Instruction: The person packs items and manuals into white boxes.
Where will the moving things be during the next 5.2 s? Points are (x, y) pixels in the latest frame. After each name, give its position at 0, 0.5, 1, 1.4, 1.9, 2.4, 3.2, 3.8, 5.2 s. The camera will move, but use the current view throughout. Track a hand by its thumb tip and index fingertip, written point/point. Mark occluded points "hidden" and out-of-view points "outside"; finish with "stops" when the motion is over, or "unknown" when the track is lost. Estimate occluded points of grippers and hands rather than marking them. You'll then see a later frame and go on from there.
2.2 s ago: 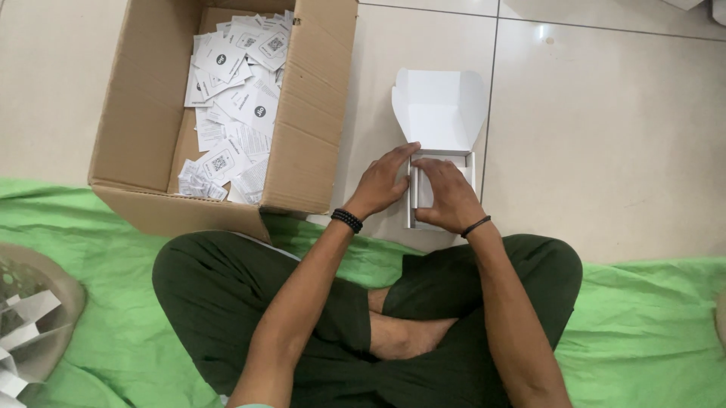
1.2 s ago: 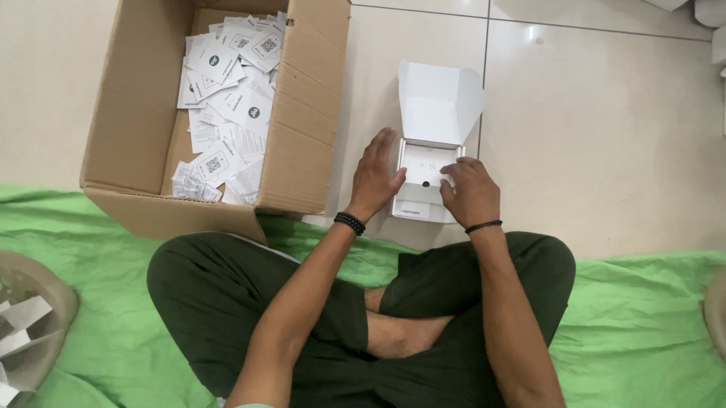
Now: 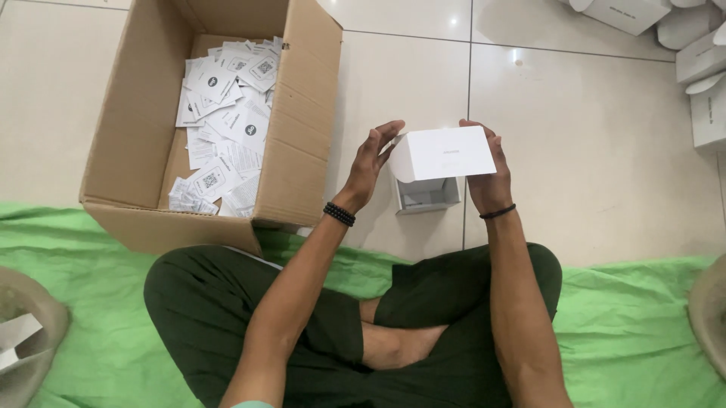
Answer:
white product box: (437, 168) (433, 177) (414, 179) (460, 164) (478, 125) outside stops
white product box: (624, 12) (624, 12) (624, 12) (624, 12) (624, 12) (624, 12) (624, 12) (624, 12) (511, 89)
left hand: (372, 131)/(398, 122) (393, 146)/(408, 147) (394, 169)/(378, 150) (381, 141)/(374, 109) (290, 103)/(292, 65) (283, 113)/(282, 68) (366, 112)/(360, 77) (494, 134)/(494, 107) (439, 156)/(431, 135)
right hand: (500, 136)/(468, 122) (476, 141)/(453, 144) (434, 168)/(448, 156) (465, 180)/(504, 163) (488, 148)/(517, 149) (351, 28)/(347, 30) (513, 136)/(513, 126) (571, 82)/(586, 68) (500, 145)/(483, 131)

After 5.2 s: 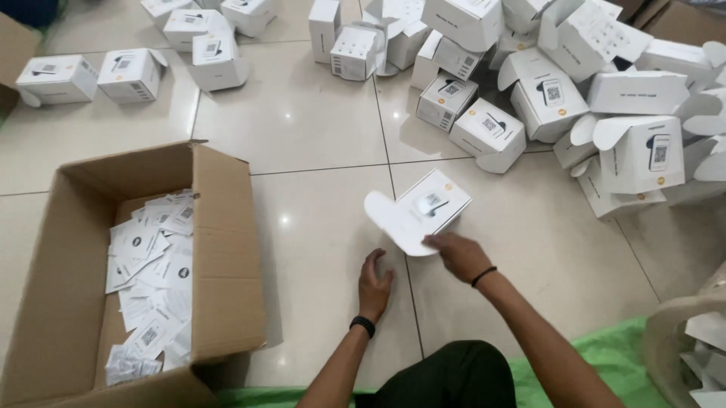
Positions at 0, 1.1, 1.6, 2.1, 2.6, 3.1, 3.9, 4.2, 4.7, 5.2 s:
white product box: (429, 210) (385, 286) (391, 289) stops
white paper manual: hidden hidden hidden hidden (178, 257) (212, 267) (205, 255) (204, 264) (206, 270) (251, 241)
left hand: (390, 269)/(380, 249) (358, 310)/(345, 293) (203, 260)/(204, 252) (217, 280)/(190, 261) (172, 266)/(179, 256) (183, 261)/(188, 254) (180, 264)/(177, 265) (168, 264)/(168, 267) (201, 300)/(203, 294) (164, 260)/(164, 259)
right hand: (444, 249)/(426, 239) (405, 293)/(424, 261) (256, 305)/(245, 293) (200, 351)/(216, 350) (198, 343)/(209, 346) (193, 277)/(196, 260) (198, 268)/(207, 262) (189, 273)/(194, 249) (193, 279)/(200, 268) (245, 246)/(250, 234)

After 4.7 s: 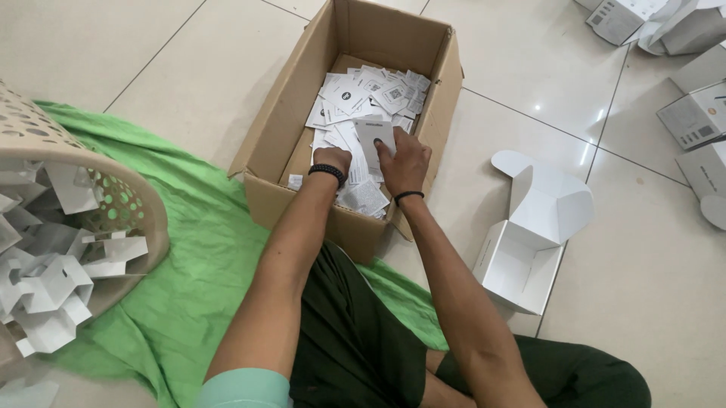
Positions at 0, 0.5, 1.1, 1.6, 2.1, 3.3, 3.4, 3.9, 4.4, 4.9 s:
white paper manual: (375, 143) (425, 136) (528, 243) (493, 272) (493, 272) (493, 272) (493, 272) (493, 272) hidden hidden
folded white cardboard insert: hidden hidden hidden hidden (78, 285) (42, 265) (85, 253) (517, 244) (511, 261) (528, 258)
left hand: (337, 169)/(338, 164) (359, 114)/(357, 114) (500, 245)/(503, 215) (481, 244)/(484, 234) (358, 178)/(362, 164) (11, 248)/outside (59, 233)/(38, 222) (513, 278)/(505, 245) (477, 252)/(469, 247) (527, 262)/(520, 257)
right hand: (377, 144)/(387, 137) (432, 137)/(438, 128) (530, 246)/(537, 235) (530, 251)/(566, 234) (355, 214)/(358, 192) (153, 311)/(146, 288) (212, 277)/(213, 258) (531, 248)/(534, 233) (530, 247)/(523, 231) (582, 271)/(587, 257)

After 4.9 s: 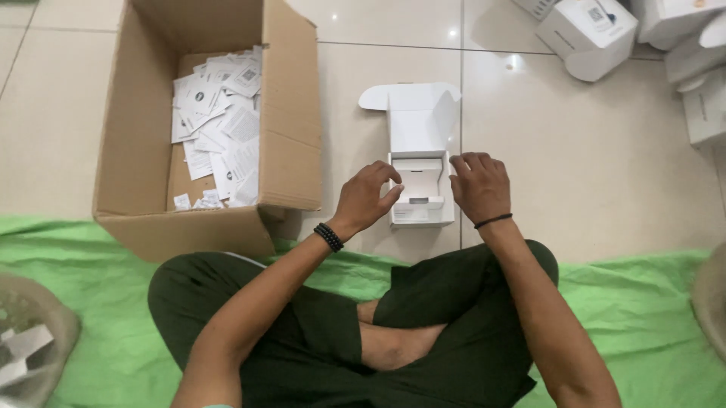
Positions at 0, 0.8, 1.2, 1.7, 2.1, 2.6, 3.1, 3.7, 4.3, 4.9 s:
white product box: (421, 170) (421, 170) (421, 170) (421, 170) (421, 170) (421, 170) (418, 166) (406, 170) (401, 165) (398, 182)
white cardboard tray with hole: hidden outside outside (693, 259) (497, 184) (427, 185) (419, 193) (400, 184) stops
left hand: (400, 187)/(395, 185) (643, 315)/(642, 299) (653, 305)/(653, 291) (626, 270)/(657, 196) (463, 204)/(465, 141) (406, 200)/(398, 152) (402, 208)/(399, 156) (394, 154)/(367, 124) (356, 110)/(365, 108) (337, 134)/(369, 136)
right hand: (457, 175)/(454, 160) outside outside outside (547, 174)/(526, 153) (459, 167)/(450, 160) (422, 199)/(453, 153) (428, 171)/(448, 147) (472, 101)/(442, 104) (490, 155)/(445, 146)

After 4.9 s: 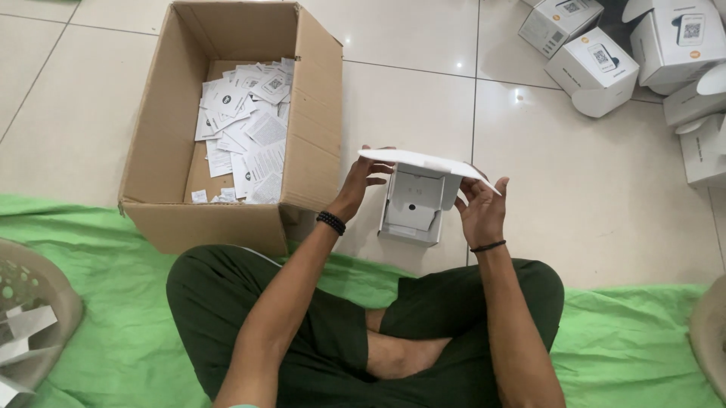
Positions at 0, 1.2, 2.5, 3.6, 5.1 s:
white product box: (417, 198) (419, 208) (411, 206) (409, 221) outside
left hand: (365, 148)/(392, 153) (400, 210)/(404, 165) (397, 196)/(400, 156) (398, 218)/(389, 187) (303, 146)/(307, 120)
right hand: (510, 179)/(465, 168) (511, 187)/(467, 172) (503, 185)/(462, 172) (415, 238)/(427, 201) (367, 59)/(375, 53)

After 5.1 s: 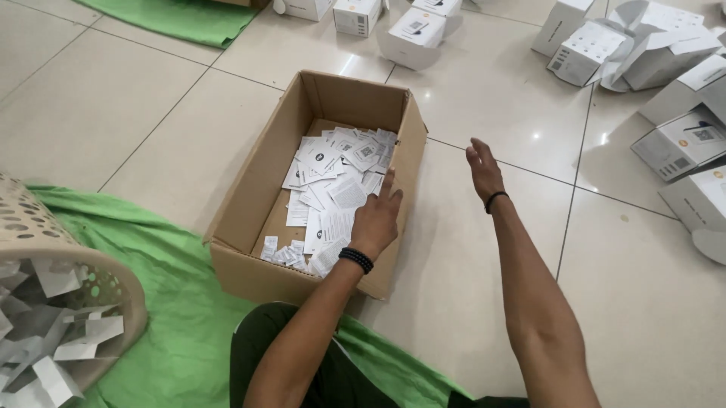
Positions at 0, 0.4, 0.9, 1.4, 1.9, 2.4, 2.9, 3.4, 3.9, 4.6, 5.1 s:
white product box: (700, 206) (700, 206) (700, 206) (707, 197) (684, 211) (519, 266) (481, 281) (487, 280) (484, 270) (482, 279) (482, 279)
left hand: (387, 218)/(397, 194) (404, 214)/(405, 190) (535, 310)/(544, 279) (615, 287)/(618, 262) (603, 257)/(596, 238) (487, 274)/(476, 256) (462, 292)/(444, 300) (435, 236)/(464, 250) (452, 186)/(480, 182) (353, 196)/(349, 189) (344, 231)/(344, 216)
right hand: (469, 147)/(475, 140) (534, 226)/(534, 225) (675, 291)/(687, 284) (686, 235)/(714, 217) (642, 237)/(681, 221) (510, 302)/(515, 285) (519, 315)/(537, 299) (564, 314)/(554, 306) (484, 334)/(478, 329) (396, 279)/(395, 270) (349, 279)/(351, 282)

